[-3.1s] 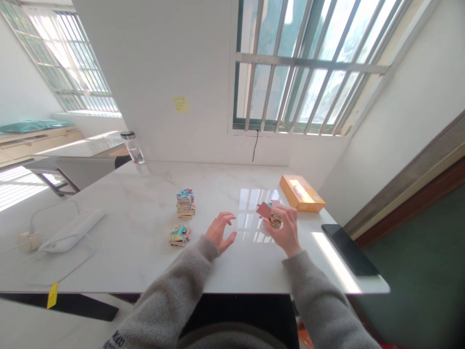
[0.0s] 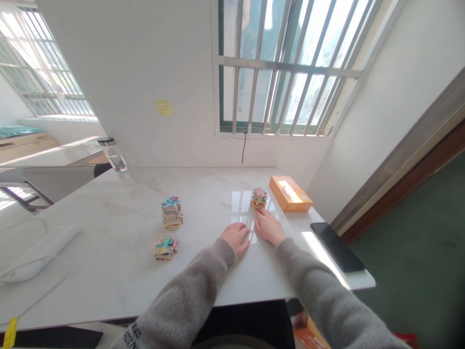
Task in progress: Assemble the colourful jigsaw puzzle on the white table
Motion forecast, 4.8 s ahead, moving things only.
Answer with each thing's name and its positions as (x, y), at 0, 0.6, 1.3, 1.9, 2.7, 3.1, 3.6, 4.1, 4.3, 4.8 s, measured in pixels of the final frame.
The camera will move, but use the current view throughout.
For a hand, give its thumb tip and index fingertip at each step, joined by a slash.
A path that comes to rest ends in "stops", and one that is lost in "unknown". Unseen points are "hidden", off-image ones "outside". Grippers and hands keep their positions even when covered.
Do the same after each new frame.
green and yellow puzzle piece: (166, 245) (166, 245) (166, 245) (166, 245) (166, 245) (162, 243) (164, 244) (209, 238) (219, 239) (221, 243)
left hand: (248, 242)/(250, 232) (233, 242)/(235, 238) (164, 232)/(160, 231) (160, 227)/(159, 227) (176, 254)/(177, 235) (165, 253)/(168, 233) (161, 251)/(161, 245) (209, 248)/(208, 240) (220, 250)/(219, 241) (219, 250)/(219, 243)
right hand: (257, 220)/(255, 217) (239, 233)/(232, 227) (186, 239)/(178, 235) (177, 235)/(170, 230) (194, 242)/(184, 237) (197, 243)/(187, 236) (198, 241)/(189, 232) (216, 229)/(210, 225) (224, 238)/(219, 233) (224, 249)/(221, 242)

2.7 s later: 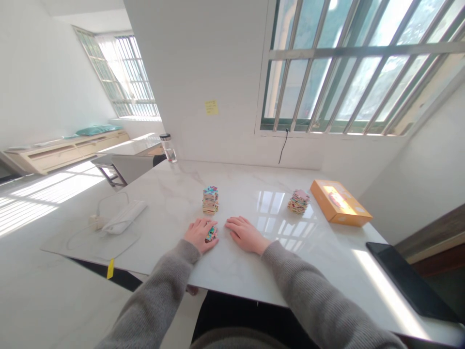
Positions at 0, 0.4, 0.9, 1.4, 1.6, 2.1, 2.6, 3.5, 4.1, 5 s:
green and yellow puzzle piece: (211, 234) (206, 228) (208, 229) (248, 232) (256, 235) (258, 240) (256, 233) (260, 230) (261, 228) (270, 233)
dark blue puzzle piece: hidden hidden hidden (206, 228) (206, 228) (206, 228) (206, 228) (206, 229) (225, 232) hidden
left hand: (215, 240)/(217, 223) (207, 237)/(210, 220) (205, 235)/(205, 229) (246, 242)/(245, 234) (255, 246)/(255, 237) (254, 246)/(255, 239) (256, 233)/(252, 229) (208, 234)/(212, 228) (222, 239)/(225, 232) (258, 234)/(254, 231)
right hand: (233, 233)/(224, 227) (235, 234)/(226, 226) (236, 233)/(228, 223) (254, 225)/(248, 220) (261, 235)/(256, 229) (261, 246)/(258, 239) (261, 233)/(258, 224) (261, 232)/(260, 232) (262, 231)/(261, 230) (271, 228)/(267, 229)

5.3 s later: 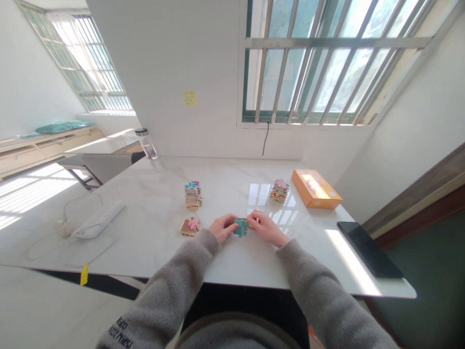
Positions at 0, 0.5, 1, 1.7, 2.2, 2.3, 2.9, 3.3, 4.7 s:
yellow and orange puzzle piece with teal back: (240, 227) (241, 229) (204, 219) (188, 227) (193, 227) (189, 225) (183, 220) stops
left hand: (242, 226)/(239, 222) (240, 228)/(237, 225) (198, 224)/(200, 224) (184, 234)/(191, 224) (192, 233)/(199, 228) (190, 229)/(196, 226) (234, 228)/(237, 218) (250, 231)/(252, 217) (240, 221)/(240, 215)
right hand: (247, 219)/(249, 226) (260, 216)/(260, 221) (258, 218)/(254, 214) (258, 214)/(256, 203) (258, 214)/(257, 201) (258, 214)/(257, 201) (254, 221)/(254, 217) (252, 229)/(252, 218) (255, 222)/(246, 214)

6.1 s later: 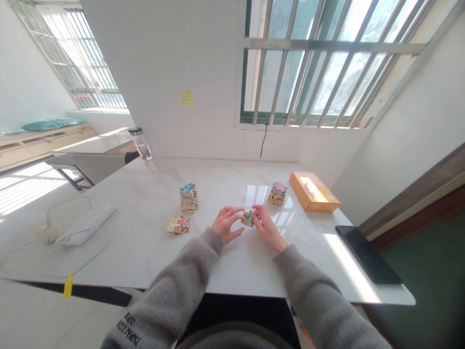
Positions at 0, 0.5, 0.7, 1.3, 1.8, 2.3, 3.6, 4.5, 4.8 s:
green and yellow puzzle piece: (248, 218) (245, 214) (245, 217) (245, 218) (239, 218) (237, 224) (242, 232) (255, 241) (257, 242)
left hand: (242, 227)/(244, 220) (239, 220)/(237, 219) (240, 222)/(237, 219) (237, 221)/(240, 214) (239, 214)/(236, 210) (240, 217)/(236, 212) (244, 227)/(242, 221) (240, 226)/(243, 222) (240, 225)/(243, 222)
right hand: (254, 216)/(252, 209) (254, 218)/(249, 209) (248, 223)/(244, 213) (246, 224)/(245, 214) (240, 228)/(240, 221) (242, 229)/(240, 219) (247, 236)/(244, 234) (261, 244)/(259, 242) (256, 223)/(252, 222)

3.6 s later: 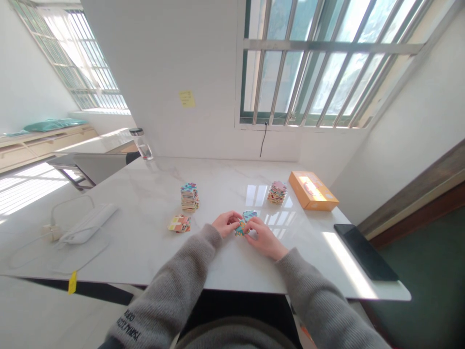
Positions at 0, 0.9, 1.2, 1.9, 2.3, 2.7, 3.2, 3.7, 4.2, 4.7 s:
green and yellow puzzle piece: (242, 230) (254, 239) stops
turquoise patterned puzzle piece: (249, 215) (249, 215) (250, 216) (250, 217) (243, 220) (247, 220) (248, 225) (229, 234) (225, 239) (226, 240)
left hand: (243, 225)/(241, 220) (240, 224)/(243, 220) (240, 224)/(243, 221) (240, 220)/(241, 219) (241, 216)/(236, 219) (245, 222)/(239, 224) (243, 230)/(247, 220) (224, 239)/(227, 232) (218, 243)/(221, 238) (239, 217)/(241, 215)
right hand: (247, 234)/(244, 232) (261, 241)/(258, 240) (255, 221)/(251, 220) (252, 223)/(247, 216) (247, 225)/(243, 215) (251, 216)/(250, 205) (252, 216)/(251, 205) (261, 216)/(256, 210) (257, 220)/(253, 212) (254, 222)/(251, 208)

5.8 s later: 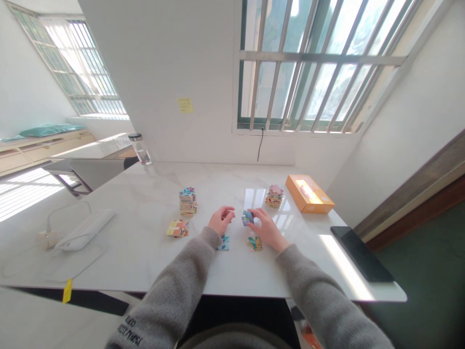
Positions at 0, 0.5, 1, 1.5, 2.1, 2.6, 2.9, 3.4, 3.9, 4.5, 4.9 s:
dark blue puzzle piece: hidden (237, 221) (238, 220) (236, 219) (225, 213) (225, 202) stops
turquoise patterned puzzle piece: (224, 243) (224, 243) (224, 243) (224, 243) (224, 243) (224, 243) (224, 243) (223, 243) (216, 246) (213, 250) (213, 250)
blue and white puzzle piece: (248, 217) (246, 217) (260, 215) (258, 218) (253, 213) (249, 203) stops
left hand: (237, 215)/(236, 214) (236, 226)/(239, 220) (236, 227)/(238, 225) (235, 227)/(237, 226) (229, 228)/(227, 220) (229, 215)/(227, 207) (227, 215)/(227, 206) (224, 246)/(228, 238) (214, 250)/(217, 247) (225, 229)/(226, 216) (233, 216)/(231, 206)
right hand: (246, 227)/(241, 217) (247, 223)/(247, 206) (261, 219)/(256, 216) (259, 224)/(254, 216) (251, 233)/(249, 220) (246, 218)/(245, 208) (247, 217)/(245, 207) (255, 238)/(249, 228) (260, 249)/(255, 247) (255, 224)/(250, 216) (245, 213)/(243, 206)

